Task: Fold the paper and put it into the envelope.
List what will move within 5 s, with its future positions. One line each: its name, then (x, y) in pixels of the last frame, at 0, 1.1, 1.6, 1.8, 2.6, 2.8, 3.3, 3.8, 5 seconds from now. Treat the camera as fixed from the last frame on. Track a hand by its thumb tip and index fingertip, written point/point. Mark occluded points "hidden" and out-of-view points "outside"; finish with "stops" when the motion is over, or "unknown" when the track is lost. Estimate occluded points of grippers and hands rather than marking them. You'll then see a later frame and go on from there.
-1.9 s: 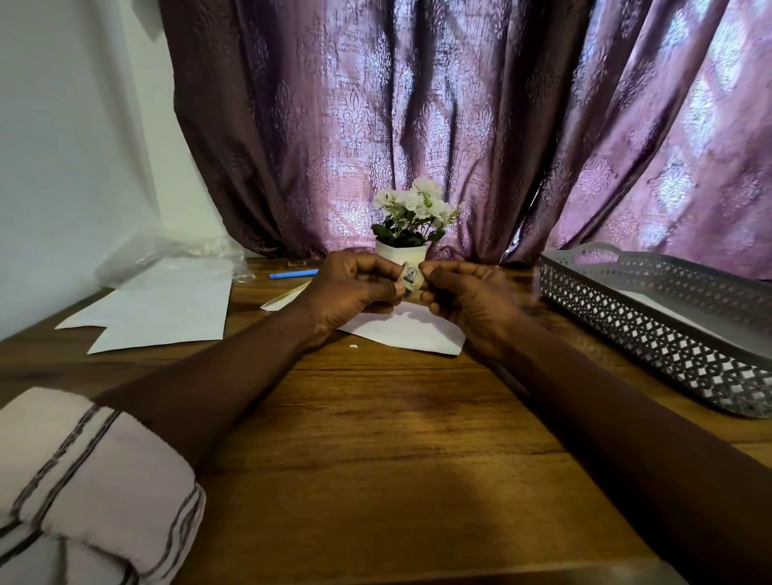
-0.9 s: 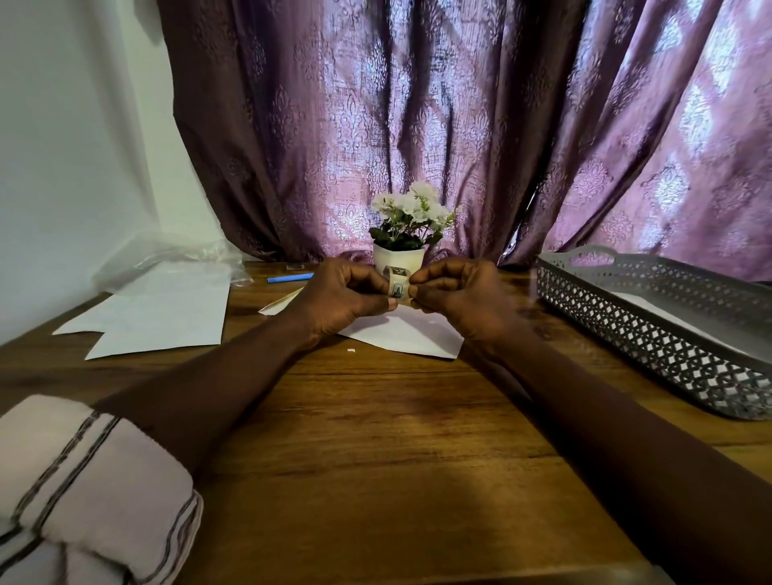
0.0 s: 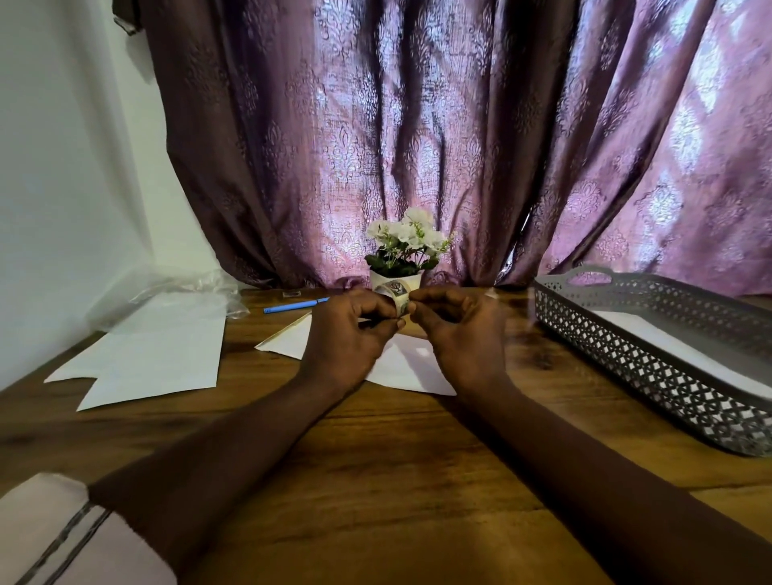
small printed stamp sticker: (396, 297) (402, 309) (403, 308) (400, 305) (404, 310) (406, 313) (406, 313) (403, 309) (405, 305)
left hand: (398, 323)/(399, 315) (402, 333)/(406, 329) (405, 333)/(405, 331) (401, 329)/(402, 324) (405, 335)/(404, 330) (407, 336)/(406, 332) (405, 334)/(405, 333) (403, 331)/(402, 324) (404, 324)/(402, 317)
right hand: (414, 307)/(413, 296) (422, 308)/(417, 318) (423, 309)/(417, 318) (428, 306)/(422, 309) (425, 311)/(419, 324) (428, 315)/(421, 326) (424, 314)/(418, 326) (418, 316)/(418, 300) (419, 303)/(414, 309)

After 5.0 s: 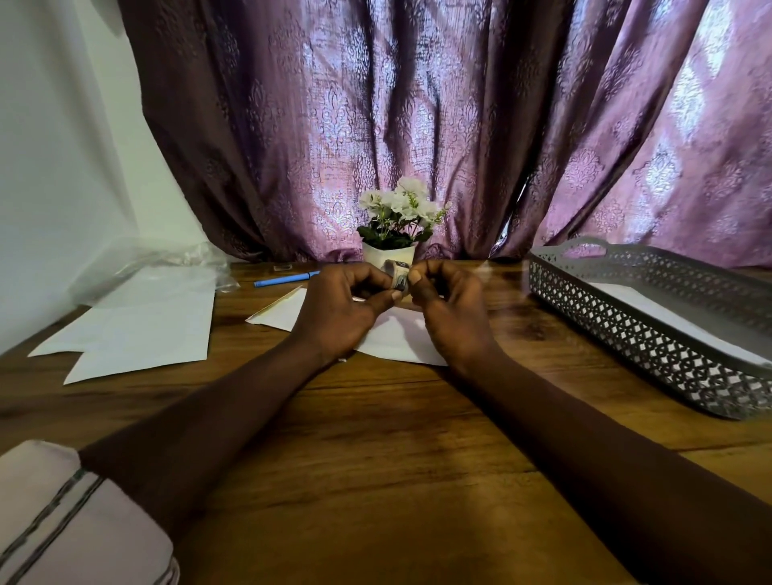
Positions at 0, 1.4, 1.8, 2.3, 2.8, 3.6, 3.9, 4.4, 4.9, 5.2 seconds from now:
small printed stamp sticker: (398, 275) (398, 276) (394, 281) (391, 284) (397, 302) (395, 289) (397, 279) (389, 271) (414, 262) (406, 263)
left hand: (397, 295)/(396, 288) (396, 292)/(396, 286) (394, 302)/(393, 295) (393, 306)/(393, 298) (398, 320)/(401, 311) (379, 296)/(392, 302) (383, 284)/(396, 284) (373, 281)/(387, 280) (402, 286)/(404, 235) (393, 278)/(399, 270)
right hand: (413, 273)/(407, 279) (410, 269)/(412, 266) (403, 282)/(405, 260) (402, 288)/(402, 275) (414, 300)/(408, 308) (403, 290)/(409, 279) (407, 279)/(420, 271) (395, 275)/(411, 270) (428, 253)/(430, 247) (416, 254)/(414, 252)

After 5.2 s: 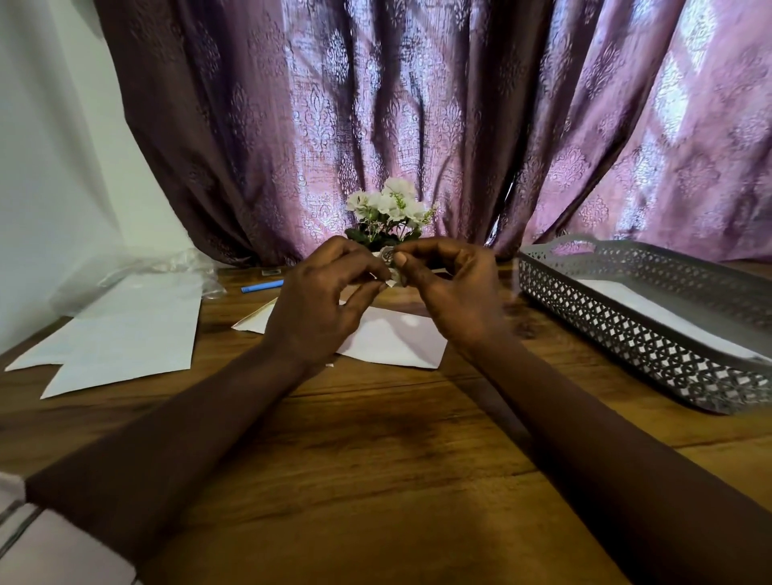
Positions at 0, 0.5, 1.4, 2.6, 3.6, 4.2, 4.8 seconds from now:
small printed stamp sticker: (392, 265) (392, 263) (410, 321) (392, 321) (399, 316) (399, 316) (393, 309)
left hand: (379, 280)/(384, 272) (375, 276)/(374, 266) (390, 320)/(395, 315) (378, 319)/(378, 301) (383, 311)/(389, 305) (381, 311)/(384, 307) (381, 303)/(383, 295)
right hand: (401, 256)/(399, 254) (405, 257)/(405, 251) (408, 295)/(406, 298) (403, 323)/(387, 314) (416, 311)/(394, 310) (413, 313)/(392, 309) (405, 306)/(393, 301)

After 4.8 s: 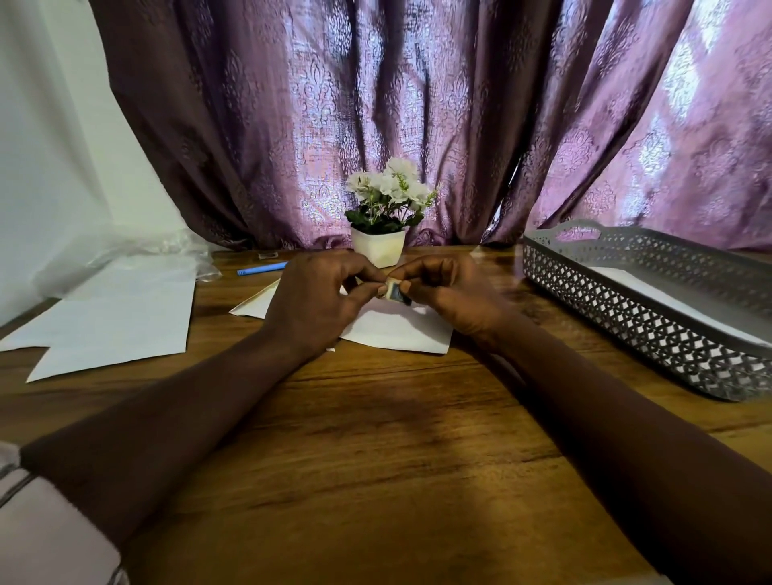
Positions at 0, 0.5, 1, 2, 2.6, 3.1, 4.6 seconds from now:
left hand: (383, 286)/(386, 278) (387, 296)/(392, 284) (380, 300)/(386, 294) (382, 302)/(385, 287) (372, 304)/(379, 290) (371, 304)/(380, 298) (378, 295)/(367, 286)
right hand: (408, 290)/(395, 284) (411, 295)/(398, 294) (413, 296)/(402, 295) (413, 298)/(399, 298) (404, 297)/(394, 304) (405, 297)/(396, 304) (420, 292)/(408, 290)

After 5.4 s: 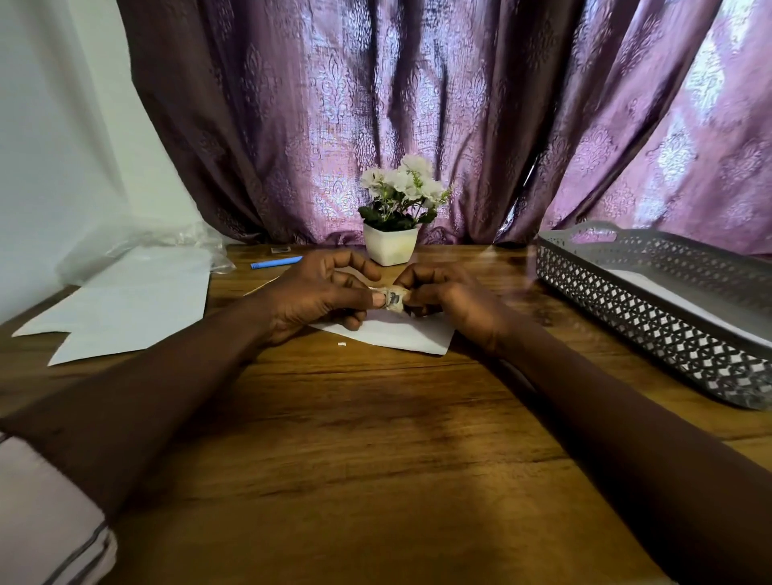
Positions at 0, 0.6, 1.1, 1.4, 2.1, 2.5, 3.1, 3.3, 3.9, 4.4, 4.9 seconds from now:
small printed stamp sticker: (393, 298) (394, 291) (392, 264) (391, 262) (392, 269) (396, 272) (395, 269) (391, 277) (385, 292) (384, 294) (379, 294)
left hand: (380, 306)/(377, 284) (378, 293)/(381, 281) (388, 273)/(386, 243) (385, 270)/(392, 241) (388, 277)/(392, 249) (389, 277)/(395, 254) (395, 278)/(393, 246) (390, 274)/(395, 260) (370, 273)/(380, 270) (370, 281)/(375, 282) (368, 278)/(370, 281)
right hand: (407, 301)/(393, 300) (410, 295)/(397, 291) (403, 282)/(394, 265) (400, 284)/(396, 262) (401, 285)/(396, 269) (400, 290)/(393, 275) (399, 290)/(395, 279) (396, 292)/(387, 281) (396, 288)/(388, 279) (393, 292)/(383, 281) (386, 292)/(382, 283)

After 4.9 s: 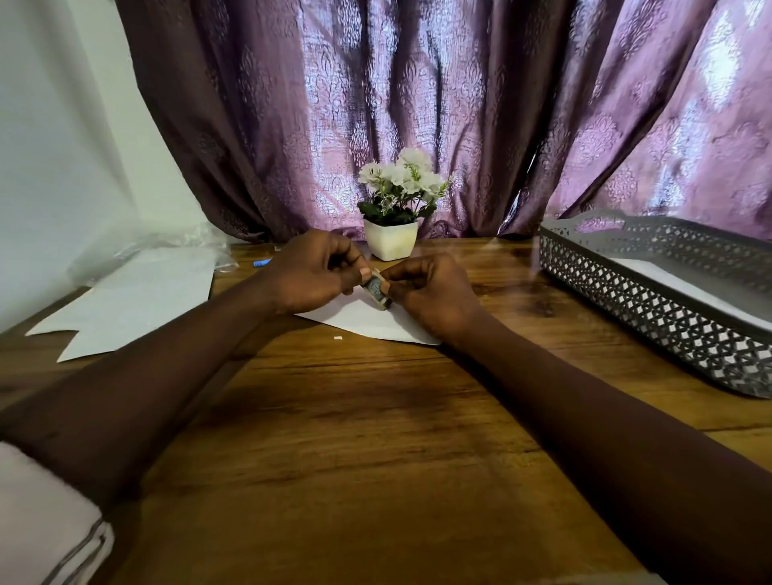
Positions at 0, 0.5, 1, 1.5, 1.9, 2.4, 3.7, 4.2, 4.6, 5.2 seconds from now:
small printed stamp sticker: (376, 288) (381, 289) (376, 288) (362, 279) (360, 278) (360, 278) (371, 281) (362, 277) (346, 269) (370, 288)
small pale sticker backing: hidden hidden hidden hidden hidden hidden hidden (369, 272) (380, 266) (466, 272)
left hand: (364, 273)/(366, 276) (374, 280)/(377, 270) (369, 278)/(364, 279) (346, 271)/(347, 265) (346, 271)/(345, 265) (344, 272)/(343, 268) (367, 278)/(368, 272) (355, 274)/(358, 276) (347, 263)/(351, 261) (368, 288)/(371, 285)
right hand: (383, 286)/(379, 278) (385, 285)/(381, 278) (381, 282)/(377, 278) (365, 293)/(364, 283) (367, 290)/(363, 280) (369, 288)/(363, 280) (370, 285)/(367, 290) (370, 281)/(366, 279) (386, 262)/(383, 276) (471, 270)/(471, 274)

